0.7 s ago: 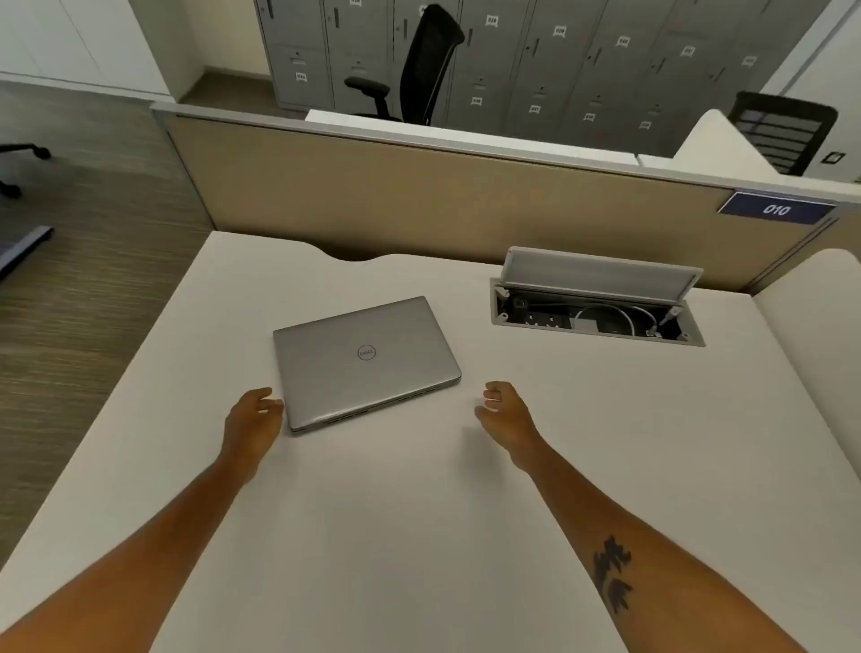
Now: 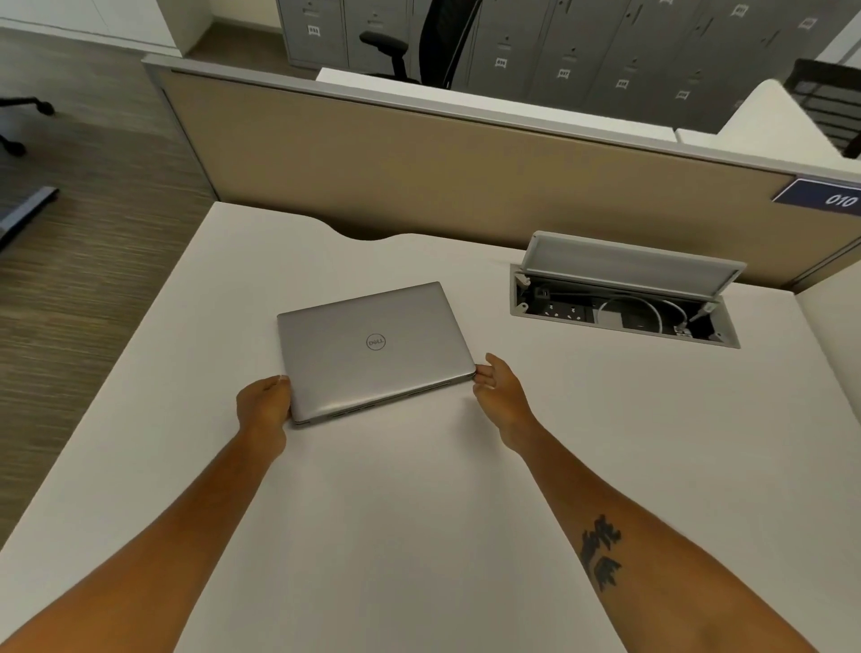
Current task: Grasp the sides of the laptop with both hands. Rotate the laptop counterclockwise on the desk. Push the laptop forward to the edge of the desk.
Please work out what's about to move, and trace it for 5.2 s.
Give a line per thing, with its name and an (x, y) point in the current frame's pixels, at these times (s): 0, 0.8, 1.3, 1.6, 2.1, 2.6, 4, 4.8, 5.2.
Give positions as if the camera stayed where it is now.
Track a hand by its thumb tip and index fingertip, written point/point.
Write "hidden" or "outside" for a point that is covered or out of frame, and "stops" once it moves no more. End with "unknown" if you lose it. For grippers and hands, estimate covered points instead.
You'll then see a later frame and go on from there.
silver Dell laptop: (375, 349) (401, 370) (407, 375) (408, 374) (408, 375) (410, 385) (438, 416) stops
left hand: (286, 386)/(289, 391) (330, 431)/(339, 439) (355, 431)/(349, 435) (329, 388)/(311, 397) (357, 355)/(355, 365) (356, 376)/(352, 382) (404, 468)/(406, 487) (367, 373)/(355, 372) (373, 373)/(357, 366)
right hand: (482, 392)/(489, 360) (506, 382)/(506, 350) (491, 372)/(519, 347) (471, 412)/(489, 385) (451, 441)/(451, 413) (453, 440)/(446, 427) (492, 406)/(476, 391) (502, 456)/(533, 448) (514, 451)/(534, 453)

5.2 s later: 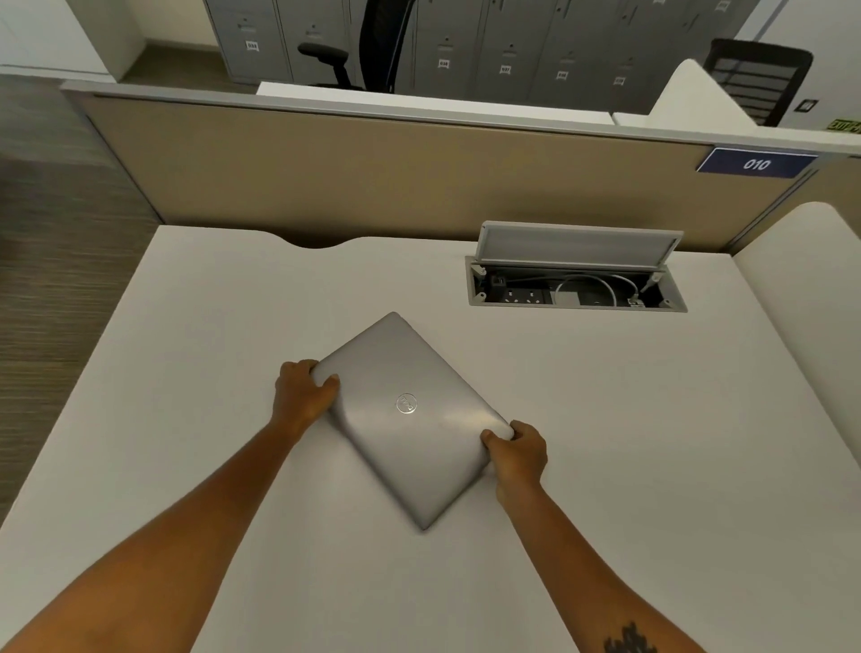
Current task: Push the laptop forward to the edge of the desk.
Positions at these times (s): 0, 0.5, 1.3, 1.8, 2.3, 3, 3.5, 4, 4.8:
silver Dell laptop: (406, 409) (414, 408) (423, 421) (423, 418) (426, 415) (461, 379) (468, 369) stops
left hand: (337, 378)/(321, 373) (331, 408)/(324, 410) (338, 430)/(336, 434) (352, 384)/(348, 387) (342, 366)/(349, 389) (375, 343)/(389, 366) (381, 335)/(400, 354) (382, 332)/(406, 350) (390, 342)/(396, 372)
right hand: (484, 435)/(503, 434) (501, 397)/(514, 391) (507, 407)/(510, 410) (508, 439)/(509, 428) (514, 413)/(514, 425) (543, 365)/(539, 373) (548, 357)/(549, 364) (547, 357)/(550, 361) (534, 370)/(546, 361)

